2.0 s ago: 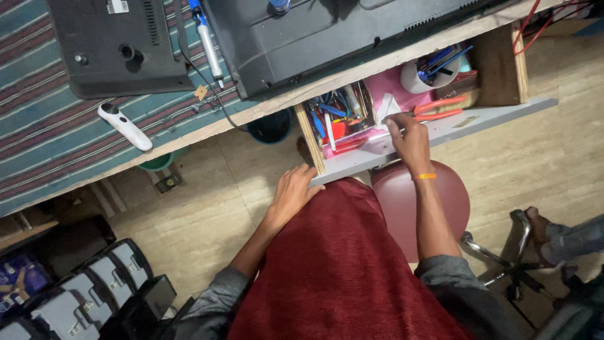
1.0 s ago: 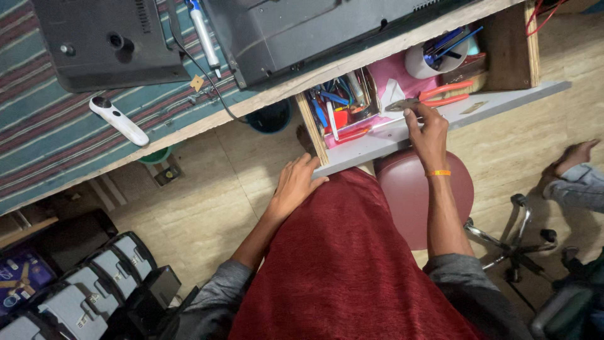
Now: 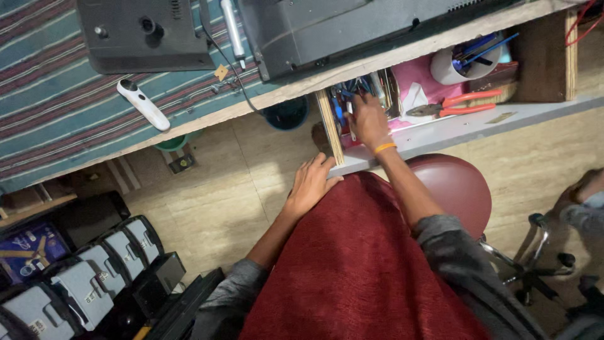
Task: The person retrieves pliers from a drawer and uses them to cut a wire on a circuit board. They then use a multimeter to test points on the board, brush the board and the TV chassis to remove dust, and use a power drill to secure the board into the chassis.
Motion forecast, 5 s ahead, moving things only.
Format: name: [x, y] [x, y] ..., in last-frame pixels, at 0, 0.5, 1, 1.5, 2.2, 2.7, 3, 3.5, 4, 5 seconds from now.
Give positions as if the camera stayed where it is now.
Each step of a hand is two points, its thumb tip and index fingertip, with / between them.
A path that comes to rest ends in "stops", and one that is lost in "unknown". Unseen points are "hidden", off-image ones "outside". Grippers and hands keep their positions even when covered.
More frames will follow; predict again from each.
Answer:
wooden drawer with grey front: [451, 102] [451, 91] [438, 85] hidden hidden hidden hidden hidden hidden hidden
blue-handled cutting pliers: [347, 100] [352, 103] [523, 19] outside outside outside outside outside outside outside
left hand: [341, 178]/[335, 163] [341, 177]/[334, 161] [341, 141]/[329, 130] outside outside outside outside outside outside outside
right hand: [348, 112]/[357, 97] [347, 126]/[356, 90] [551, 42]/[503, 10] outside outside outside outside outside outside outside

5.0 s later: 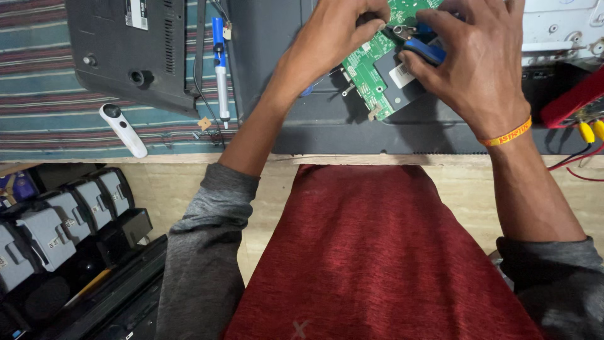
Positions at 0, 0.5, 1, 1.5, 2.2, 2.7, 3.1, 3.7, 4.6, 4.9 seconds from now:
blue-handled cutting pliers: [417, 40] [417, 39] [416, 39] [417, 39] [489, 74] [369, 168] [184, 181] [66, 113] [99, 122] [99, 122]
left hand: [381, 26]/[383, 12] [382, 24]/[382, 16] [383, 22]/[381, 15] [382, 26]/[381, 18] [197, 68]/[194, 63] [163, 130]/[160, 124] [158, 198]/[177, 167] [78, 113]/[44, 110] [367, 91]/[356, 65] [447, 149]/[447, 134]
right hand: [424, 62]/[432, 29] [422, 63]/[430, 25] [420, 62]/[433, 30] [415, 62]/[426, 26] [471, 95]/[499, 64] [348, 180]/[368, 148] [183, 199]/[181, 169] [338, 179]/[342, 160] [508, 116]/[528, 95] outside

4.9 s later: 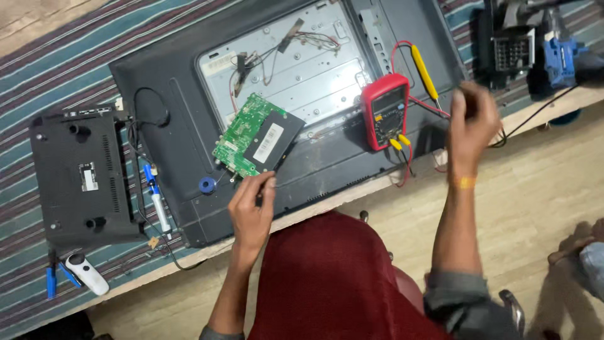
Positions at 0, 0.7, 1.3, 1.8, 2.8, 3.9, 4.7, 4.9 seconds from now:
yellow probe with red lead: [425, 73] [464, 188] [454, 175] [446, 165] [452, 170] [484, 169] [504, 136] [494, 145]
yellow probe with black lead: hidden hidden hidden hidden hidden hidden [239, 260] [208, 269]
left hand: [272, 180]/[270, 172] [355, 219]/[354, 211] [368, 225]/[365, 218] [339, 221]/[336, 208] [344, 229]/[330, 214] [350, 217]/[334, 201] [260, 264]/[261, 257] [194, 299]/[192, 296]
right hand: [459, 95]/[460, 89] [441, 180]/[439, 183] [448, 175]/[446, 174] [430, 167]/[430, 169] [439, 177]/[447, 170] [465, 181]/[470, 193] [500, 147]/[493, 160] [482, 158]/[474, 173]

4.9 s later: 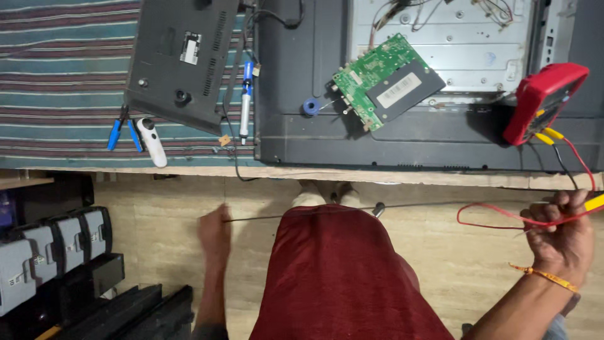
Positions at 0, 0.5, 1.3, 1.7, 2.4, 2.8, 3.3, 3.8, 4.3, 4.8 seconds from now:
yellow probe with red lead: [594, 203] [549, 190] [509, 135] [535, 157] [517, 117] [437, 100] [431, 94] stops
yellow probe with black lead: [250, 191] [139, 161] [283, 103] [292, 74] [331, 79] stops
left hand: [224, 212]/[223, 208] [59, 213]/[122, 152] [215, 84]/[274, 71] [294, 72]/[296, 68] [338, 74]/[339, 72] stops
right hand: [582, 209]/[564, 220] [530, 190]/[521, 204] [469, 132]/[482, 113] [500, 145]/[500, 127] [502, 121]/[505, 118] [419, 94]/[430, 94] [414, 90]/[423, 91] stops

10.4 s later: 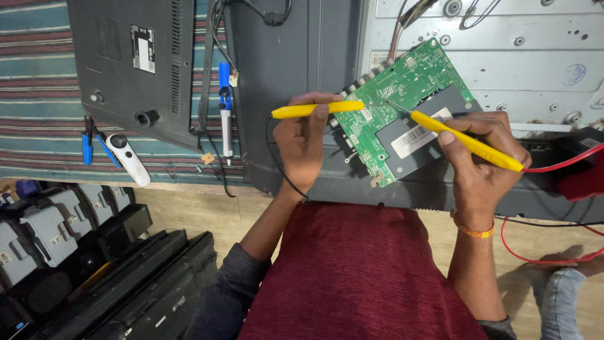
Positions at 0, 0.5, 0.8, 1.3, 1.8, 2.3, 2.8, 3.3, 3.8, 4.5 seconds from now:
green circuit board: [409, 112] [402, 112] [399, 107] [410, 111] [453, 166] [430, 216] [416, 221] [411, 218] [412, 224] [423, 221]
yellow probe with red lead: [466, 141] [506, 121] [487, 108] [508, 127] [540, 170] [502, 228] [490, 258] [479, 250] [480, 266] [455, 292]
yellow probe with black lead: [318, 110] [256, 143] [316, 114] [312, 114] [338, 233] [342, 282] [343, 267] [305, 322] [340, 271] [350, 255]
left hand: [324, 108]/[330, 97] [278, 128]/[287, 125] [326, 112]/[319, 96] [329, 111]/[323, 105] [369, 197]/[377, 188] [363, 249]/[375, 254] [351, 256]/[364, 254] [306, 335]/[325, 286] [363, 269]/[365, 260] [373, 250]/[375, 245]
right hand: [445, 137]/[451, 133] [482, 116]/[490, 104] [456, 112]/[476, 96] [476, 122]/[501, 110] [506, 153]/[546, 157] [489, 212]/[510, 212] [479, 249]/[498, 246] [475, 242]/[488, 238] [472, 257]/[486, 248] [441, 268]/[454, 267]

